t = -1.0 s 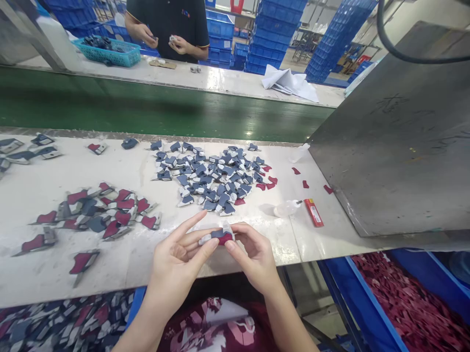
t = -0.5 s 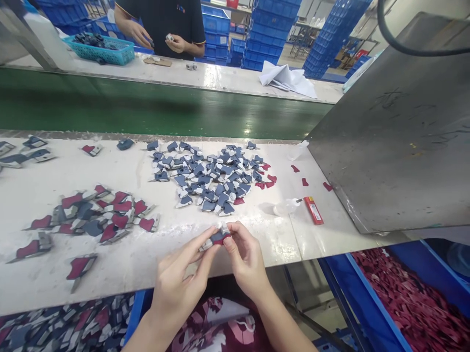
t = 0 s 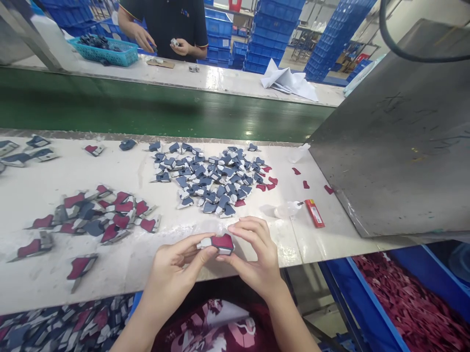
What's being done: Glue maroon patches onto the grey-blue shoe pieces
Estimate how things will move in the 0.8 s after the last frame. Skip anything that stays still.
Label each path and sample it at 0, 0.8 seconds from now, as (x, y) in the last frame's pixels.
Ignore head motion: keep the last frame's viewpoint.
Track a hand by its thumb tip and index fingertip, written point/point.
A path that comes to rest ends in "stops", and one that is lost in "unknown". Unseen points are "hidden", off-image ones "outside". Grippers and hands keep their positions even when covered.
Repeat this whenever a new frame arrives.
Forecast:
grey-blue shoe piece with maroon patch: (218, 243) (221, 256)
left hand: (215, 247)/(217, 236) (222, 258)/(221, 244)
right hand: (218, 254)/(227, 229) (227, 257)/(225, 250)

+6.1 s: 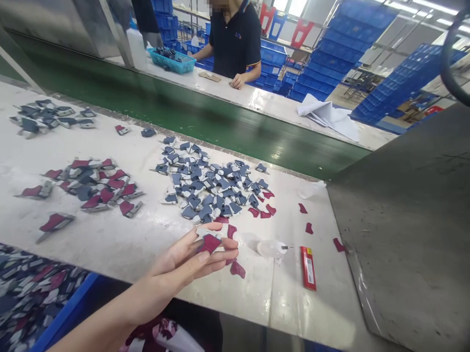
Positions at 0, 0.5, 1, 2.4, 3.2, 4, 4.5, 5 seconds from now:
grey-blue shoe piece with maroon patch: (210, 241) (201, 247) (177, 238) hidden hidden hidden hidden hidden
translucent glue bottle: (272, 249) (272, 249) (272, 249) (272, 249) (275, 284) (204, 268) (204, 266) (207, 272)
handful of maroon patches: hidden hidden (310, 343) (230, 242) stops
left hand: (210, 248)/(222, 227) (204, 244)/(216, 245) (169, 234)/(191, 224) (106, 177)/(118, 164) (178, 196)/(177, 188) (172, 241)/(178, 239) stops

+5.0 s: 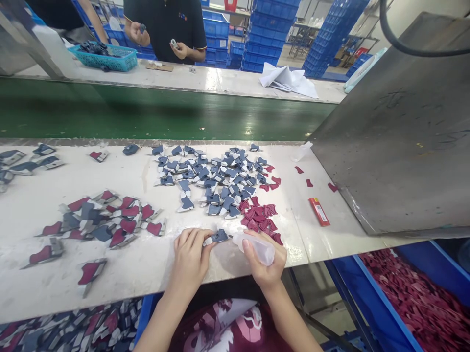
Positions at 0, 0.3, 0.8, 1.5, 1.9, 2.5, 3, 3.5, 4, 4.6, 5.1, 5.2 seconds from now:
translucent glue bottle: (256, 247) (260, 249) (245, 248) (246, 247) (272, 247) (300, 214) stops
grey-blue shoe piece: (218, 237) (217, 237) (216, 237) (216, 236) (216, 236) (210, 232) (216, 230) (220, 233) (223, 237) (222, 240) (226, 237) (226, 239)
maroon patch: hidden hidden hidden hidden hidden hidden (272, 238) (232, 236) (226, 238) stops
left hand: (211, 241)/(213, 236) (212, 241)/(214, 236) (211, 242)/(214, 236) (211, 241)/(214, 236) (212, 241)/(213, 236) (208, 238)/(204, 231) (218, 235)/(212, 224) (223, 241)/(218, 228) (224, 247)/(221, 233) (221, 249)/(220, 237) stops
right hand: (246, 242)/(244, 235) (250, 243)/(248, 237) (233, 243)/(233, 235) (237, 242)/(234, 238) (266, 237)/(262, 233) (291, 217)/(318, 211) (280, 235)/(277, 232) (237, 237)/(236, 232) (231, 238)/(233, 238) (230, 241)/(230, 240) (234, 244)/(230, 244) (235, 244)/(232, 239)

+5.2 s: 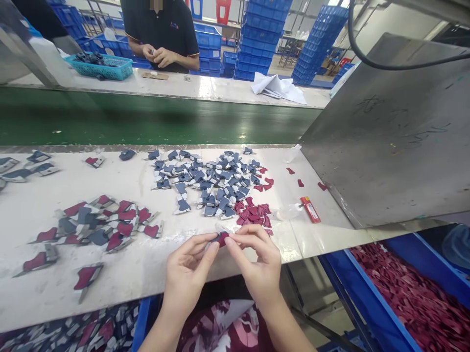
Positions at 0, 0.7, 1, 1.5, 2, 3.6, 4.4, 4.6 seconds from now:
grey-blue shoe piece: (222, 237) (221, 247) (222, 249) (220, 249) (224, 252) (225, 268) (219, 264) (221, 264)
maroon patch: (222, 239) (225, 251) (226, 253) (223, 252) (224, 250) (225, 263) (219, 262) (221, 265)
left hand: (219, 244)/(217, 237) (220, 254)/(221, 246) (224, 259)/(224, 248) (223, 256)/(222, 247) (218, 249)/(220, 246) (218, 270)/(217, 270) (209, 268)/(212, 270) (202, 272)/(210, 280)
right hand: (230, 241)/(227, 236) (228, 248)/(227, 236) (228, 245)/(229, 237) (226, 245)/(227, 237) (224, 261)/(226, 247) (226, 269)/(231, 270) (224, 264)/(219, 270) (226, 262)/(223, 273)

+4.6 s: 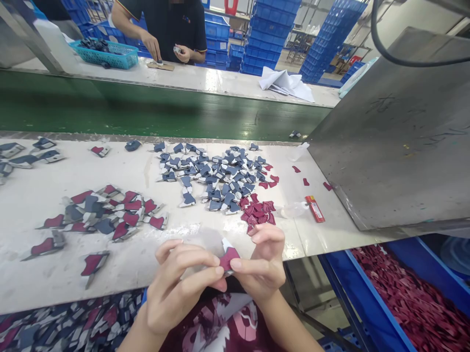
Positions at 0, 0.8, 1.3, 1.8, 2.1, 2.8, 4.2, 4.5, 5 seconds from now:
grey-blue shoe piece: (229, 257) (213, 243) (209, 237) (216, 234) (216, 235) (212, 234) (117, 202) hidden hidden
maroon patch: (229, 258) (217, 248) (215, 241) (217, 238) (219, 238) (214, 233) (119, 200) hidden hidden
grey-blue shoe piece: (295, 135) (295, 135) (295, 135) (295, 135) (295, 135) (295, 135) (295, 135) (295, 135) (203, 121)
left hand: (209, 264)/(219, 272) (208, 252)/(190, 241) (211, 238)/(196, 226) (208, 235)/(199, 214) (213, 238)/(208, 217) (210, 234)/(205, 221) (119, 216)/(122, 207) (121, 171)/(116, 171) (202, 130)/(199, 124)
right hand: (234, 255)/(232, 265) (223, 250)/(229, 215) (219, 243)/(219, 220) (218, 241)/(217, 224) (227, 232)/(218, 222) (214, 249)/(233, 210) (240, 230)/(248, 208) (299, 222)/(312, 217) (281, 217)/(281, 208)

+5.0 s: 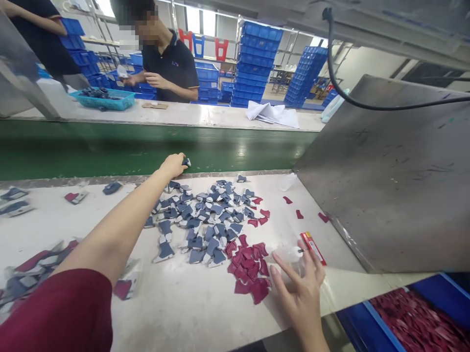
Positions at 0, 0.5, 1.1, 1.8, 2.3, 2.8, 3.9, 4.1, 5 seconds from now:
translucent glue bottle: (288, 255) (310, 279) (241, 310) (238, 303) (243, 304) (249, 308) (230, 310) (229, 310) (235, 308)
grey-blue shoe piece: (186, 162) (170, 249) (198, 297) stops
left hand: (190, 166)/(187, 159) (165, 224)/(164, 218) (195, 299)/(201, 291) stops
right hand: (275, 268)/(274, 255) (287, 274)/(308, 267) (230, 310)/(233, 297) (227, 298)/(228, 290) (233, 299)/(235, 292) (238, 304)/(240, 296) (219, 308)/(219, 297) (219, 309)/(218, 296) (227, 305)/(224, 299)

